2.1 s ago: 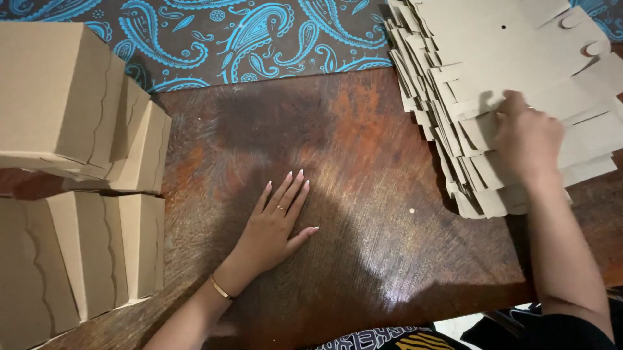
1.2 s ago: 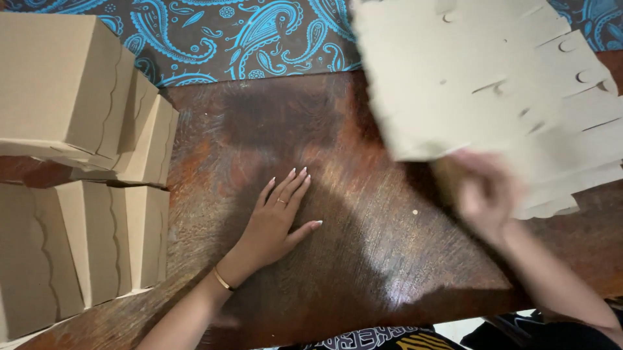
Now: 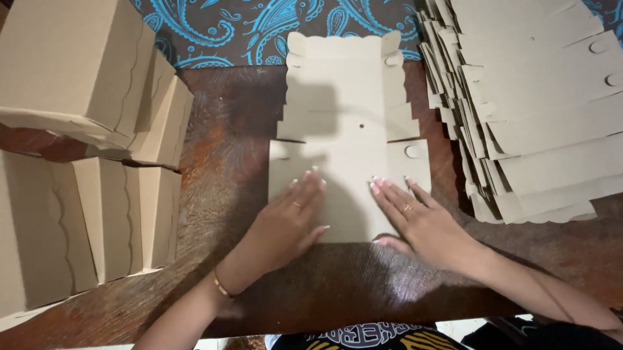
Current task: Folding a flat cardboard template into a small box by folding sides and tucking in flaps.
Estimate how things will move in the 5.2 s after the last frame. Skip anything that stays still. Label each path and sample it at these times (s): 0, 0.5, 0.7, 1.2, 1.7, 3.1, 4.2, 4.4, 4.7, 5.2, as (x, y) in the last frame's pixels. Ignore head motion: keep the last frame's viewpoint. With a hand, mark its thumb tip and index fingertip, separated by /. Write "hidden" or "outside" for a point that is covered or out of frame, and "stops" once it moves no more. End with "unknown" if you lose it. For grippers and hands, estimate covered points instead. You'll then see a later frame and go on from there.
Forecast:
brown cardboard box template: (348, 139) (342, 129) (341, 129) (342, 129) (343, 114) (344, 114) (344, 119) (345, 119) (343, 119) (345, 126)
left hand: (327, 229)/(326, 186) (333, 233)/(334, 184) (335, 240)/(334, 185) (334, 236)/(335, 186) (326, 219)/(301, 159) (290, 199)/(287, 172) (324, 208)/(309, 185) (325, 207)/(291, 151) (324, 209)/(307, 156) (333, 222)/(337, 181)
right hand: (373, 245)/(372, 196) (369, 235)/(365, 177) (370, 234)/(364, 181) (367, 230)/(364, 178) (389, 192)/(412, 137) (413, 178)/(418, 151) (379, 200)/(396, 147) (379, 199)/(393, 151) (383, 198)/(390, 159) (386, 209)/(373, 193)

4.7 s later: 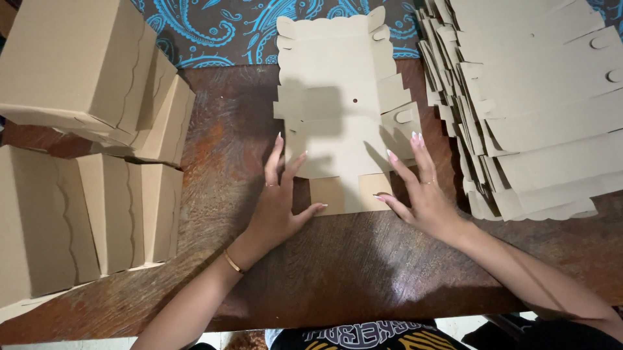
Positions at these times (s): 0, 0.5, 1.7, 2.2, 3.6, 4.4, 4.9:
brown cardboard box template: (341, 117) (343, 124) (344, 138) (349, 145) (350, 178) (347, 208) (351, 208)
left hand: (321, 206)/(305, 153) (331, 219)/(335, 178) (332, 226)/(319, 175) (331, 230)/(319, 174) (336, 217)/(333, 182) (335, 243)/(329, 165) (320, 186)/(327, 177)
right hand: (381, 196)/(388, 157) (384, 207)/(370, 191) (373, 218)/(368, 182) (379, 237)/(374, 174) (382, 197)/(380, 180) (375, 210)/(368, 172) (364, 166)/(383, 123)

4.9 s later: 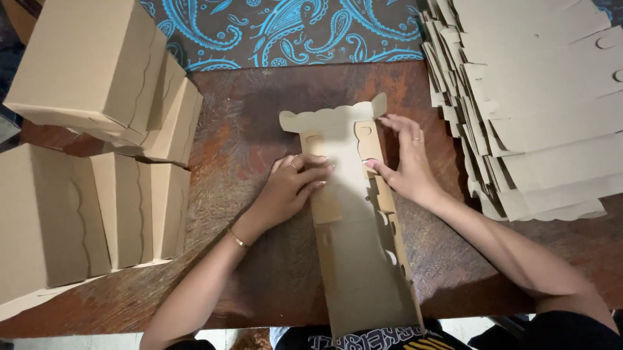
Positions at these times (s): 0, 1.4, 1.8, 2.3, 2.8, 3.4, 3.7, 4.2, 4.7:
brown cardboard box template: (352, 206) (344, 173) (331, 165) (342, 108) (329, 85) (338, 86) (339, 86) (343, 101) (342, 101)
left hand: (322, 184)/(328, 176) (306, 151)/(301, 144) (310, 150)/(277, 126) (316, 162)/(298, 107) (327, 176)/(289, 115) (325, 178)/(320, 147) (324, 167)/(318, 150) (317, 162)/(314, 151) (330, 182)/(321, 139)
right hand: (365, 165)/(384, 122) (376, 155)/(379, 138) (369, 181)/(379, 125) (432, 99)/(454, 63) (351, 199)/(355, 140) (360, 188)/(356, 147) (365, 176)/(364, 146) (377, 157)/(377, 158) (361, 183)/(364, 144)

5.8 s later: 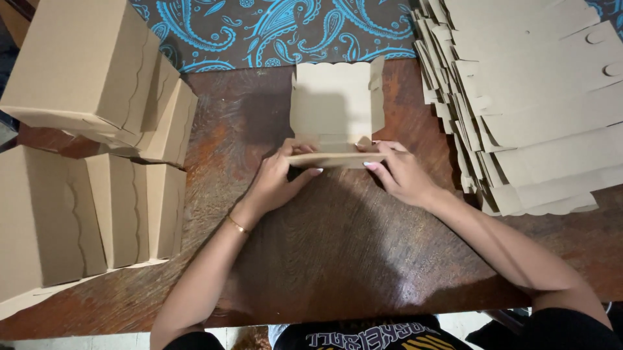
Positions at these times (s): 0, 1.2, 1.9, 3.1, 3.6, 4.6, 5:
brown cardboard box template: (336, 122) (337, 130) (336, 128) (335, 143) (340, 143) (335, 145) (335, 151)
left hand: (318, 172)/(305, 151) (327, 188)/(285, 117) (318, 177)/(303, 128) (302, 168)/(304, 148) (325, 183)/(326, 145) (308, 182)/(318, 147) (317, 200)/(320, 143)
right hand: (369, 165)/(372, 158) (381, 147)/(382, 111) (362, 173)/(362, 130) (366, 173)/(368, 153) (367, 176)/(361, 143) (359, 181)/(355, 145) (366, 190)/(353, 151)

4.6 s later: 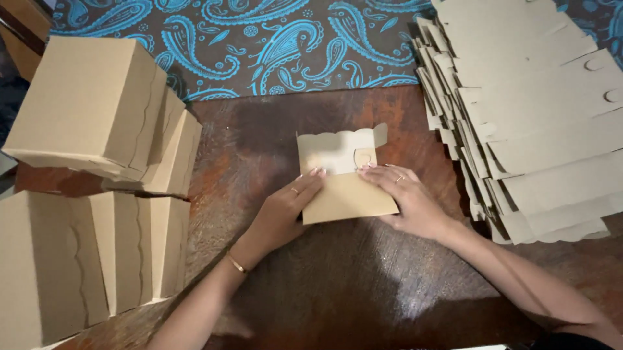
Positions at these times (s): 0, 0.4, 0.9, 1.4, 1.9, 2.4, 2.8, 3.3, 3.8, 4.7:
brown cardboard box template: (344, 178) (343, 183) (341, 178) (344, 183) (345, 192) (345, 188) (347, 185) (350, 168) (343, 167) (343, 167)
left hand: (316, 215)/(326, 180) (326, 234)/(328, 177) (330, 238)/(319, 170) (332, 226)/(320, 181) (335, 237)/(321, 178) (327, 236)/(311, 163) (300, 207)/(315, 175) (317, 199)/(303, 195) (325, 195)/(304, 172) (315, 214)/(317, 166)
right hand: (369, 215)/(363, 177) (375, 222)/(362, 183) (378, 220)/(366, 174) (367, 223)/(370, 183) (371, 237)/(364, 192) (365, 231)/(363, 172) (377, 235)/(372, 173) (375, 193)/(386, 184) (381, 178)/(392, 141) (373, 205)/(370, 163)

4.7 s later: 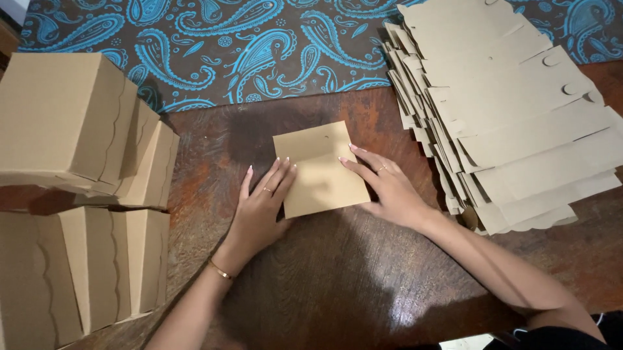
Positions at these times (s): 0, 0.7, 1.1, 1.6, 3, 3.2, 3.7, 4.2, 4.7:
brown cardboard box template: (319, 169) (354, 214) (360, 230) (324, 166) (309, 105) (311, 105) (310, 101) (315, 109) (338, 98)
left hand: (295, 217)/(294, 169) (314, 220)/(308, 194) (311, 202)/(300, 202) (306, 42)/(300, 23) (326, 42)/(322, 11) (325, 44)/(318, 8) (347, 54)/(351, 16) (358, 69)/(368, 28) (302, 51)/outside
right hand: (352, 204)/(346, 163) (408, 145)/(400, 130) (373, 168)/(395, 127) (321, 108)/(338, 63) (369, 25)/(353, 57) (354, 31)/(343, 47) (362, 27)/outside (356, 44)/(360, 5) (432, 5)/outside

